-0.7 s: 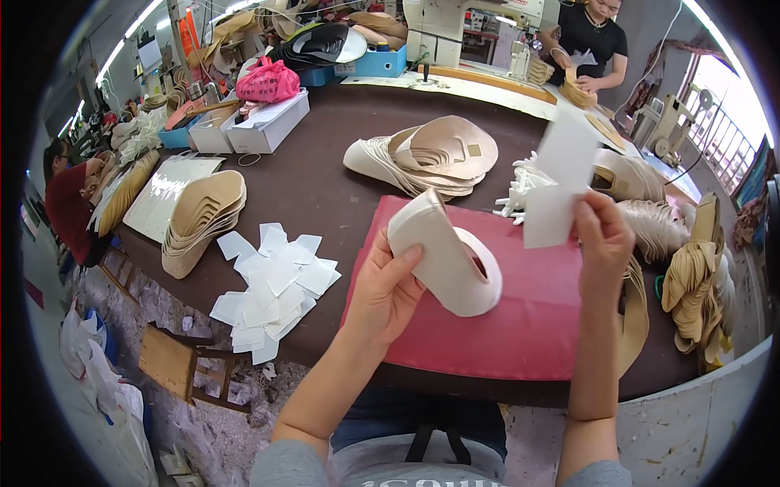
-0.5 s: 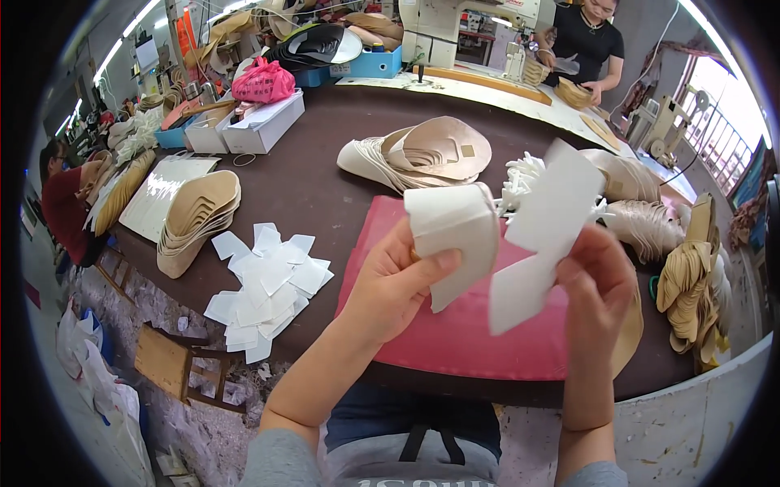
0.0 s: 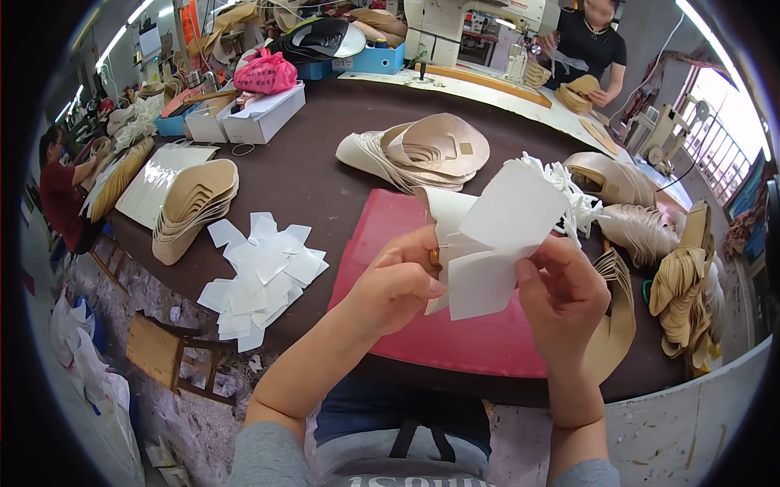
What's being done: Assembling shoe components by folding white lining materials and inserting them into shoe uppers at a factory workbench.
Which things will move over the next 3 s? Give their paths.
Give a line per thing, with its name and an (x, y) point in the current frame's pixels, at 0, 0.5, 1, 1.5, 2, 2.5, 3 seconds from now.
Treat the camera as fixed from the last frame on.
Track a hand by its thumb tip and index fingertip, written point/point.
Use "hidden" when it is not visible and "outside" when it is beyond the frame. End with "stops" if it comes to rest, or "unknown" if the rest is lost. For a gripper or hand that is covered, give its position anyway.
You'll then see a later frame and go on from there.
cream shoe upper: (445, 222) (440, 218) (445, 235) (429, 221) (431, 222) (403, 233) (440, 271)
white notched lining piece: (502, 239) (498, 237) (486, 295) (442, 287) (426, 287) (427, 294) (401, 313)
left hand: (440, 285)/(475, 234) (481, 261)/(480, 253) (481, 296)/(475, 300) (440, 285)/(432, 283) (431, 273)/(437, 253) (372, 250)/(373, 238) (382, 303)/(390, 280)
right hand: (518, 271)/(522, 244) (520, 268)/(526, 239) (513, 268)/(504, 249) (478, 285)/(474, 273) (449, 309)/(452, 303) (459, 294)/(457, 293) (458, 294)/(446, 292)

